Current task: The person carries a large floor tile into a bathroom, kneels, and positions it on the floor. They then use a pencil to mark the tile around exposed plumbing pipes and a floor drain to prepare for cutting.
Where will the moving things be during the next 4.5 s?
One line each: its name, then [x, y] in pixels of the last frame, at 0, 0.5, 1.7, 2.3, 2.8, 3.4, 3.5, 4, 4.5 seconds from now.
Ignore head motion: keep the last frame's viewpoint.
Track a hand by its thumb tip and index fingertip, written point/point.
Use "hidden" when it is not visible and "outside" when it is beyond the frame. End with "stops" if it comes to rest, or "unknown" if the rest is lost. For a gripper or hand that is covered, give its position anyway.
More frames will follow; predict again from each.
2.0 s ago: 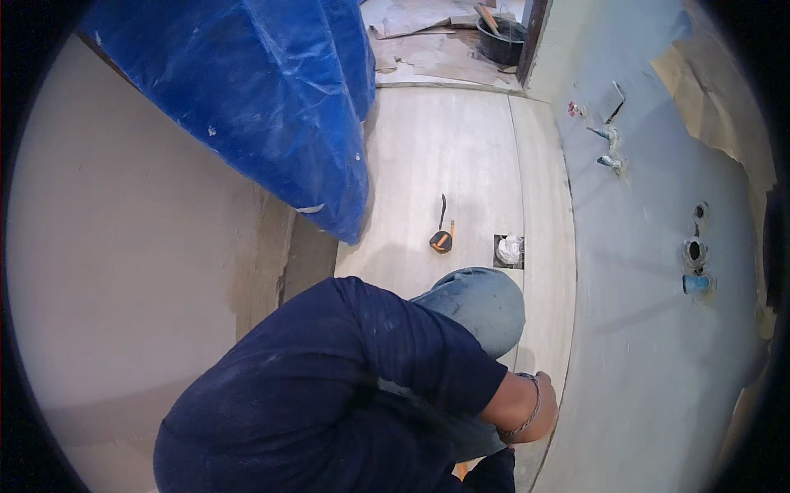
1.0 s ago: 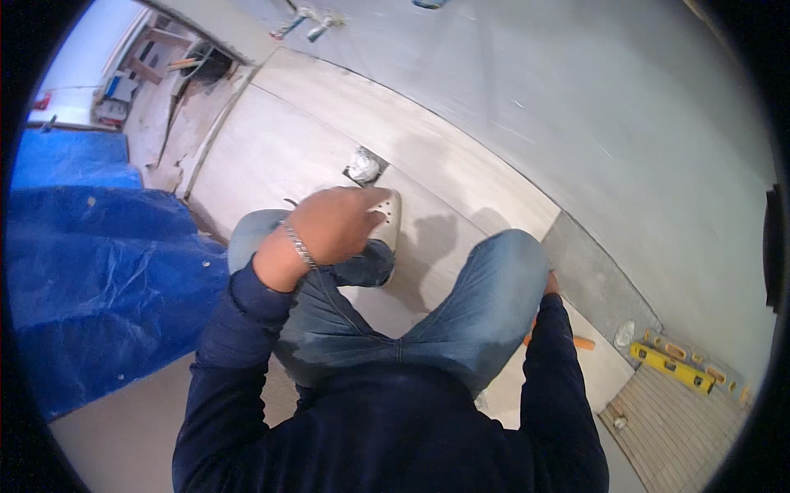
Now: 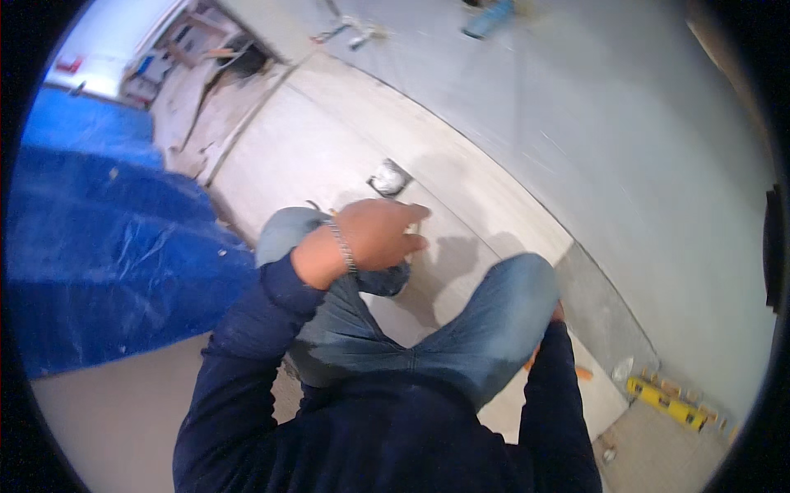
left hand: [409, 243]/[413, 214] [401, 247]/[399, 219] [369, 223]/[366, 198] [390, 218]/[385, 195] [396, 227]/[392, 204] [375, 257]/[376, 239] [364, 271]/[365, 256] [383, 287]/[387, 274] [370, 292]/[376, 286]

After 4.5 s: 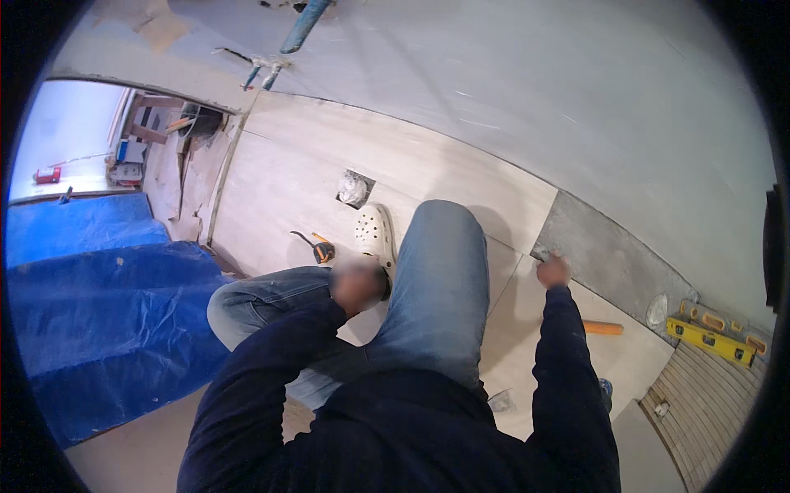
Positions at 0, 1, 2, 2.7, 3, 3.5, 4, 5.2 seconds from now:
left hand: [371, 294]/[376, 287] [368, 292]/[374, 286] [373, 294]/[376, 291] [379, 292]/[380, 291] [380, 295]/[380, 295] [382, 289]/[387, 285] [291, 232]/[286, 200] [259, 226]/[260, 218]
right hand: [539, 266]/[552, 253] [534, 264]/[549, 251] [539, 264]/[553, 252] [544, 265]/[555, 253] [544, 263]/[554, 251] [546, 263]/[555, 252] [543, 242]/[554, 241] [538, 230]/[538, 230]

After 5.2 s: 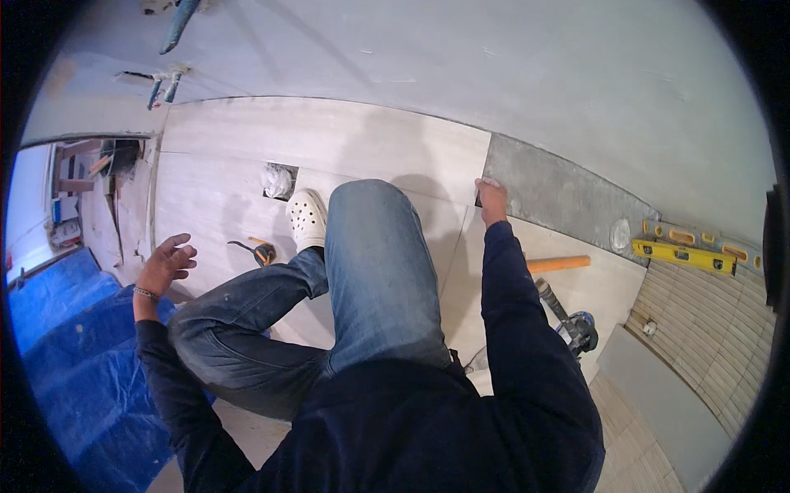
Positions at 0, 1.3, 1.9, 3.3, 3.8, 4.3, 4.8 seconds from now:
black and orange tape measure: [264, 254] [264, 254] [264, 254] [266, 254] [260, 259] [259, 259] [204, 203]
yellow pencil: [258, 240] [258, 240] [258, 240] [258, 240] [247, 246] [259, 245] [223, 190]
left hand: [189, 246]/[190, 237] [188, 273]/[196, 266] [193, 272]/[200, 268] [281, 260]/[264, 243] [269, 243]/[264, 243] [263, 248]/[262, 256] [224, 208]/[222, 201]
right hand: [478, 179]/[478, 179] [485, 174]/[483, 177] [485, 174]/[484, 178] [496, 125]/[496, 114] unknown

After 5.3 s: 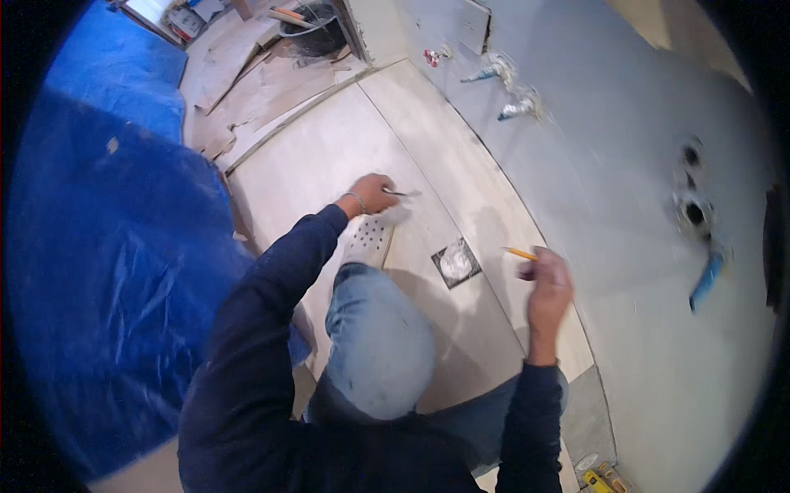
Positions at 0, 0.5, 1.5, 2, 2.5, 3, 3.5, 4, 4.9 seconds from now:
black and orange tape measure: [379, 192] [335, 136] hidden hidden hidden hidden [337, 144] stops
yellow pencil: [523, 254] [600, 177] [597, 190] [555, 256] [512, 310] [528, 324] [580, 317] [582, 324] [578, 330]
left hand: [398, 200]/[391, 193] [350, 140]/[338, 134] [399, 152]/[375, 117] [398, 156]/[376, 121] [399, 154]/[376, 118] [393, 152]/[372, 114] [372, 145]/[359, 113] [374, 143]/[355, 114] unknown
right hand: [546, 254]/[536, 251] [625, 186]/[616, 196] [612, 226]/[613, 232] [567, 308]/[560, 311] [502, 333]/[503, 333] [515, 332]/[519, 337] [565, 331]/[565, 334] [569, 335]/[570, 337] [567, 342]/[569, 345]

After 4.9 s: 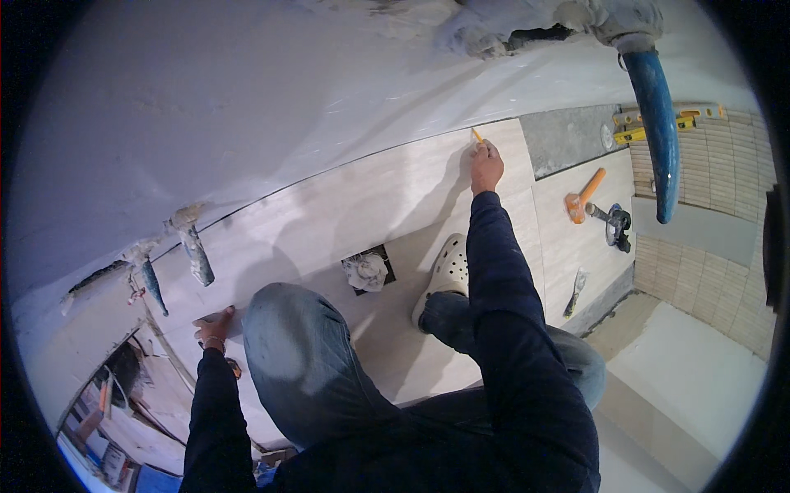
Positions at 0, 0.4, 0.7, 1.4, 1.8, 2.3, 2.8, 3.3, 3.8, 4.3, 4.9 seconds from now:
yellow pencil: [478, 138] [477, 135] [480, 138] [482, 137] [476, 139] [476, 138] [470, 144] [415, 171] [336, 205] [269, 240] [202, 253]
right hand: [483, 145]/[485, 140] [483, 144]/[484, 138] [484, 146]/[484, 141] [485, 145]/[488, 140] [482, 146]/[483, 142] [481, 146]/[482, 142] [474, 149]/[475, 145] [431, 180]/[429, 178] [353, 219]/[357, 213] [378, 235]/[379, 208] [534, 249]/[534, 210]

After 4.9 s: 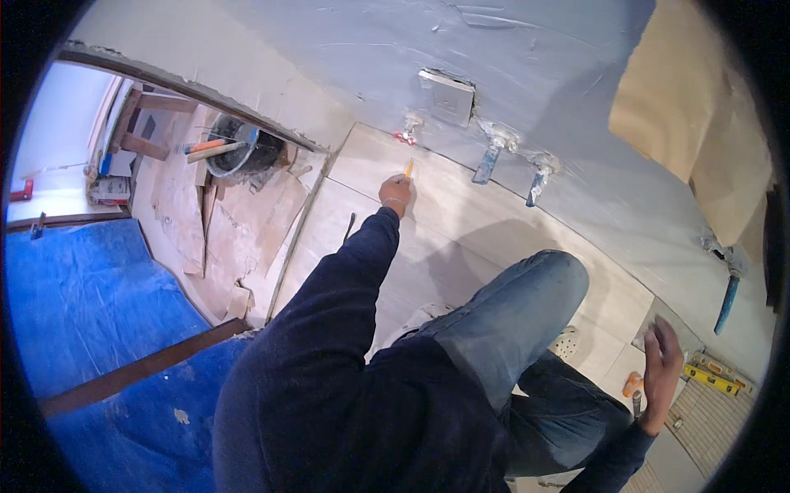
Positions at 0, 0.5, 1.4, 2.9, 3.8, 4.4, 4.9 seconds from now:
yellow pencil: [409, 169] [384, 154] [401, 154] [398, 153] [423, 163] [428, 164] [432, 165]
left hand: [408, 179]/[406, 180] [384, 159]/[381, 159] [401, 159]/[399, 161] [395, 158]/[394, 160] [420, 169]/[418, 171] [424, 171]/[422, 173] [430, 172]/[429, 172]
right hand: [653, 334]/[659, 321] [614, 438]/[623, 439] stops

